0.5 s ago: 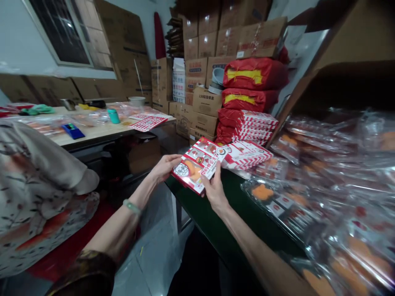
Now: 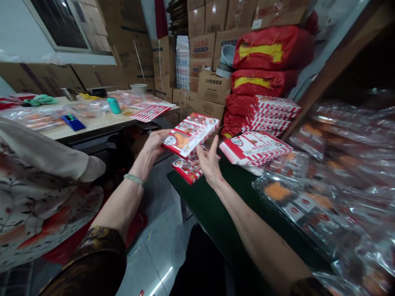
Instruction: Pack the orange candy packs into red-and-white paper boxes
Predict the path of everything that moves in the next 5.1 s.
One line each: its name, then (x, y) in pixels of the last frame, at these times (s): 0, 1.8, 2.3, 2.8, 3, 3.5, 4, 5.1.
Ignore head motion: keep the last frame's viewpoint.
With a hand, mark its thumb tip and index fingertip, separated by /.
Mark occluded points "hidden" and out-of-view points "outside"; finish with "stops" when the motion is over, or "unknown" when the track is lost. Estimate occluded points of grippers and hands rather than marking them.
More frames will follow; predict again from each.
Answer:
red-and-white paper box: (191, 135) (205, 183) stops
red-and-white paper box: (255, 146) (263, 142) (258, 141) (325, 110) (387, 165) hidden outside (294, 243)
left hand: (175, 133)/(174, 131) (250, 166)/(250, 147) (253, 158)/(250, 157) (276, 118)/(259, 133) (279, 161)/(262, 175) outside (344, 274)/(323, 213) (292, 193)/(264, 155)
right hand: (200, 148)/(218, 139) (278, 144)/(283, 143) (287, 128)/(290, 128) outside outside unknown

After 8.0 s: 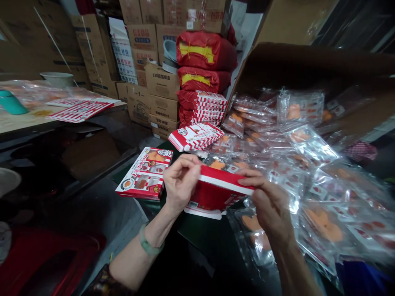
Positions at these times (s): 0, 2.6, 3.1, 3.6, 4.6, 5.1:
red-and-white paper box: (216, 190) hidden hidden hidden (223, 178) (192, 174)
right hand: (249, 189)/(241, 184) outside outside outside (222, 172)/(209, 188) (206, 181)/(213, 191)

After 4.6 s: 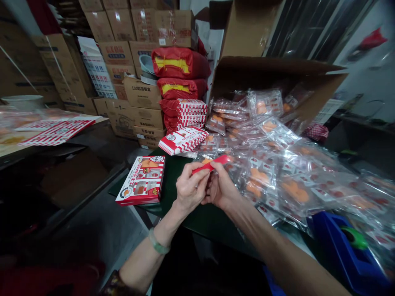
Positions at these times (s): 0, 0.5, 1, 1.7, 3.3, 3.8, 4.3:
red-and-white paper box: (210, 168) (185, 168) (209, 177) (194, 176) (210, 181) (205, 181) (206, 182)
clear pack of orange candy: (260, 171) (260, 171) (260, 171) (259, 171) hidden hidden (236, 137)
left hand: (206, 174)/(209, 172) (160, 164)/(161, 164) (191, 183)/(170, 163) (189, 169)/(180, 166) (193, 167)/(191, 162) (189, 167)/(182, 152) (193, 164)/(191, 161)
right hand: (209, 164)/(201, 178) (197, 173)/(205, 182) (221, 184)/(223, 184) (252, 189)/(257, 172) unknown

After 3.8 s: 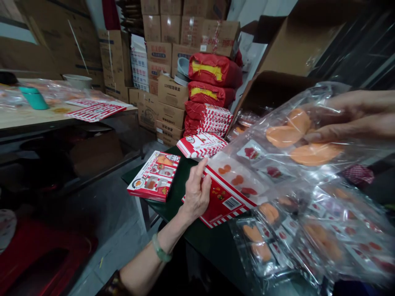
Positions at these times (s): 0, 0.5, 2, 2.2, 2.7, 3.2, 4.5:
clear pack of orange candy: hidden (267, 158) hidden hidden (228, 182) (229, 183) hidden
left hand: (208, 177)/(205, 159) (215, 176)/(213, 172) (209, 184)/(207, 172) (207, 177)/(209, 178) (207, 179)/(208, 182) (206, 171)/(202, 164) (219, 167)/(216, 167)

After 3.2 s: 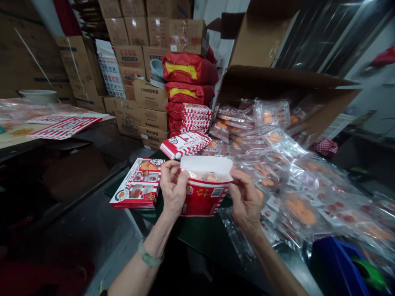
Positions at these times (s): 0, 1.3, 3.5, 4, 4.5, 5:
red-and-white paper box: (204, 188) (206, 187) hidden hidden (211, 182) (214, 188)
left hand: (185, 169)/(180, 163) (196, 163)/(195, 164) unknown
right hand: (234, 185)/(233, 177) (223, 171)/(220, 172) outside outside outside (216, 183)/(221, 203)

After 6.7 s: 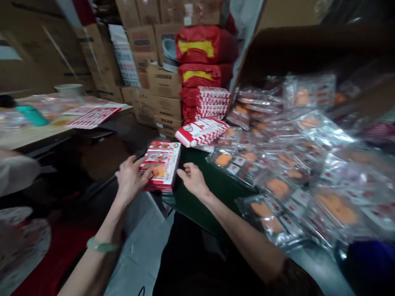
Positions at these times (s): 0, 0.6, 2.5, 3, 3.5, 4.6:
red-and-white paper box: (201, 130) (201, 130) (201, 122) (199, 124) (202, 120) hidden
left hand: (152, 167)/(148, 160) (240, 181)/(244, 173) (214, 141)/(207, 126) (211, 134)/(205, 130) (202, 124)/(201, 126) (221, 204)/(222, 182)
right hand: (178, 172)/(182, 169) (305, 226)/(304, 210) unknown

